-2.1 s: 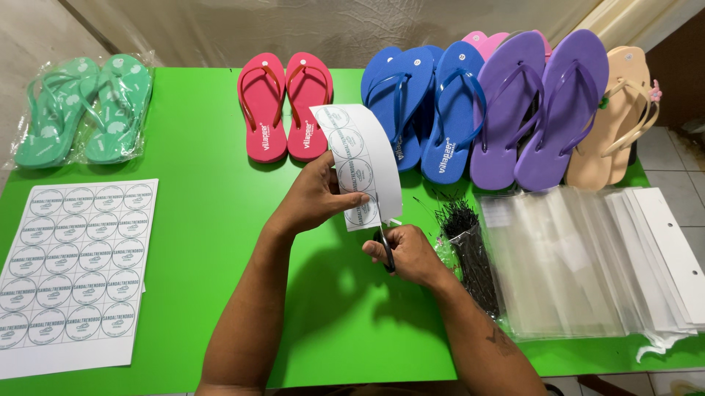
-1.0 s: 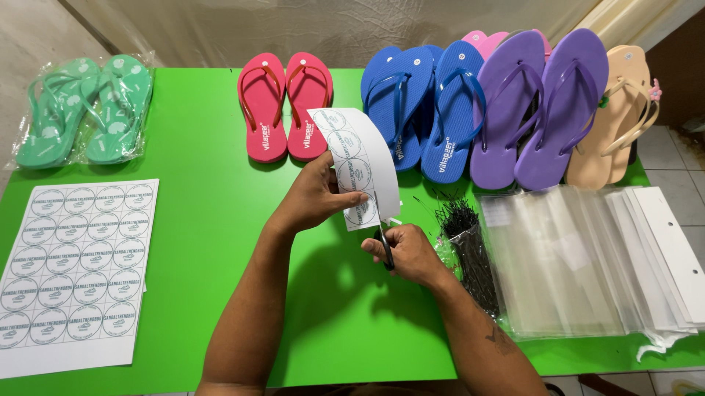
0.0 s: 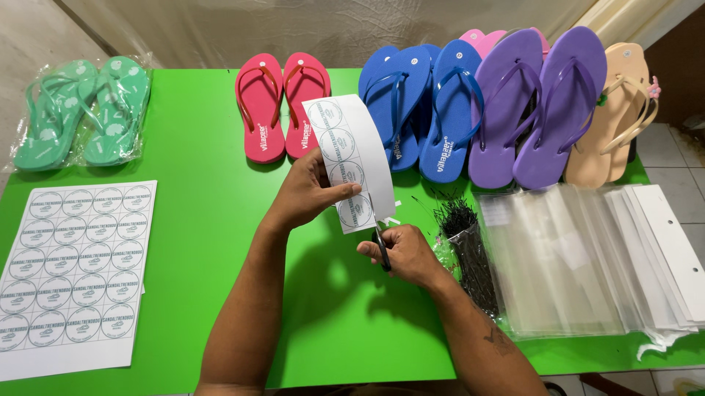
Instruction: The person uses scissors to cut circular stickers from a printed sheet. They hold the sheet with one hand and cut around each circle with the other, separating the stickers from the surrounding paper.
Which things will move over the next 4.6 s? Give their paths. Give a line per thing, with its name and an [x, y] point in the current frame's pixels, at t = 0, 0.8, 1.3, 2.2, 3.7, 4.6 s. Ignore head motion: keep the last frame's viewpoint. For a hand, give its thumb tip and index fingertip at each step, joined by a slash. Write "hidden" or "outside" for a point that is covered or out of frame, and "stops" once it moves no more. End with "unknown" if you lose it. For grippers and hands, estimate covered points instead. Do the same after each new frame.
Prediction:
black-handled scissors: [379, 234] [379, 237] [379, 237] [378, 238] [381, 245] [382, 249]
right hand: [359, 247]/[378, 262] [356, 249]/[368, 254] [358, 248]/[370, 257] [356, 250]/[377, 262] [357, 254]/[371, 252] [358, 258]/[367, 247]

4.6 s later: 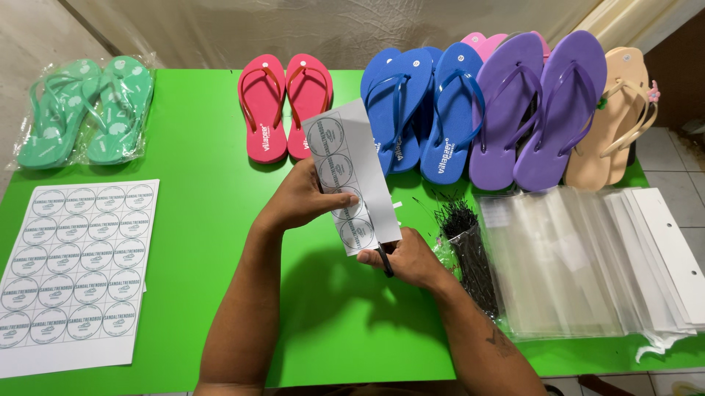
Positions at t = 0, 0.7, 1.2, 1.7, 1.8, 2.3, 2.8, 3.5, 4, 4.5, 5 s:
printed sticker strip: [351, 176] [312, 127] [300, 113] [322, 127] [329, 137] [343, 147] [341, 146] [337, 143] [334, 143] [331, 142] [327, 143]
black-handled scissors: [382, 250] [383, 243] [385, 205] [371, 219] [371, 216] [377, 208] [375, 207] [371, 202] [369, 200] [365, 199] [363, 200]
left hand: [353, 201]/[352, 172] [326, 156]/[322, 136] [313, 140]/[305, 126] [332, 155]/[328, 132] [337, 160]/[334, 135] [349, 171]/[347, 146] [348, 169]/[341, 137] [345, 165]/[337, 138] [345, 164]/[337, 138] [341, 164]/[333, 142] [330, 152]/[322, 131]
right hand: [358, 258]/[368, 247] [363, 274]/[364, 254] [372, 225]/[382, 231] [358, 241]/[378, 233] [357, 242]/[367, 228] [360, 221]/[360, 219] [354, 215]/[364, 225] [352, 211]/[363, 228] [351, 210]/[361, 229] [348, 211]/[363, 231] [346, 215]/[359, 231]

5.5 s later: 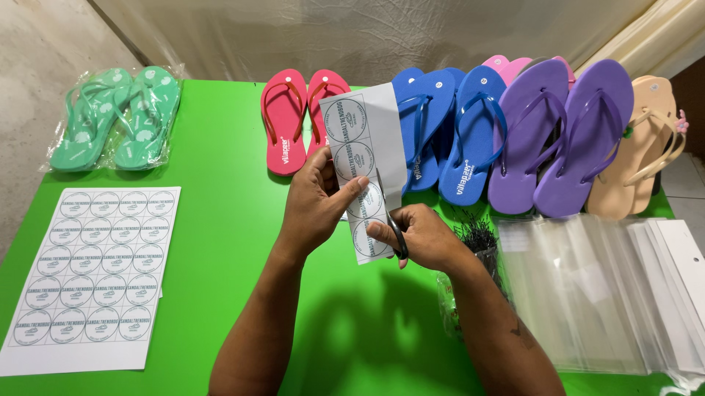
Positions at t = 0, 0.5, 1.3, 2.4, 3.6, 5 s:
printed sticker strip: [361, 172] [361, 171] [357, 170] [359, 183] [358, 182] [359, 196]

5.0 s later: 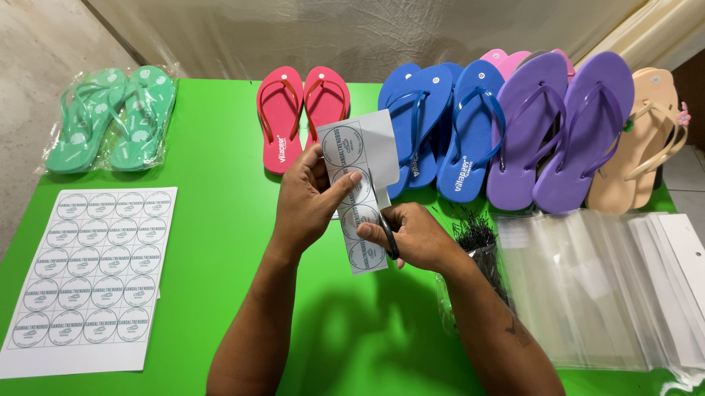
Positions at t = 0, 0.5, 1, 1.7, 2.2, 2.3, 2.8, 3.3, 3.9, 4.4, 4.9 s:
printed sticker strip: [356, 195] [356, 196] [354, 196] [354, 196] [350, 200] [352, 199] [355, 200] [353, 204] [354, 205] [351, 208] [356, 211]
left hand: [356, 175]/[349, 151] [357, 176]/[350, 151] [355, 176]/[348, 150] [355, 176]/[347, 150] [345, 165]/[331, 141] [347, 168]/[333, 142] [353, 171]/[340, 144] [353, 172]/[340, 145] [351, 172]/[339, 145] [348, 166]/[331, 135] [357, 175]/[342, 139]

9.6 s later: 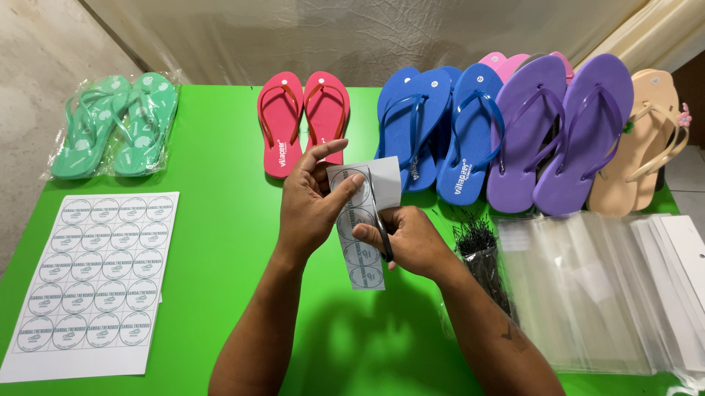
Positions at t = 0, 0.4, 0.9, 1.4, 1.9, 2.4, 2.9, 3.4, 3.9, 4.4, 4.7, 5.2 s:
printed sticker strip: [358, 223] [358, 222] [356, 222] [358, 223] [358, 226] [360, 226] [359, 224] [358, 223] [358, 223] [356, 222] [336, 204] [342, 217]
black-handled scissors: [378, 218] [378, 217] [378, 216] [377, 216] [376, 217] [379, 216] [379, 217] [380, 217] [379, 215] [382, 214] [459, 191] [484, 188]
blank white paper strip: hidden hidden hidden hidden hidden hidden hidden hidden hidden [384, 174] [367, 172] [445, 187]
left hand: [358, 178]/[345, 144] [360, 179]/[347, 144] [359, 178]/[346, 144] [358, 178]/[345, 144] [355, 174]/[342, 141] [351, 168]/[354, 165] [361, 172]/[361, 173] [363, 175]/[359, 180] [361, 173]/[358, 177] [354, 168]/[353, 170] [326, 165]/[331, 165] [320, 161]/[325, 160]
right hand: [355, 230]/[360, 237] [355, 230]/[362, 237] [355, 227]/[366, 243] [355, 228]/[367, 244] [352, 230]/[361, 241] [356, 229]/[362, 237] [355, 230]/[368, 243] [357, 229]/[368, 241] [356, 228]/[368, 241] [360, 225]/[375, 241] [418, 205]/[421, 189] [443, 185]/[479, 166]

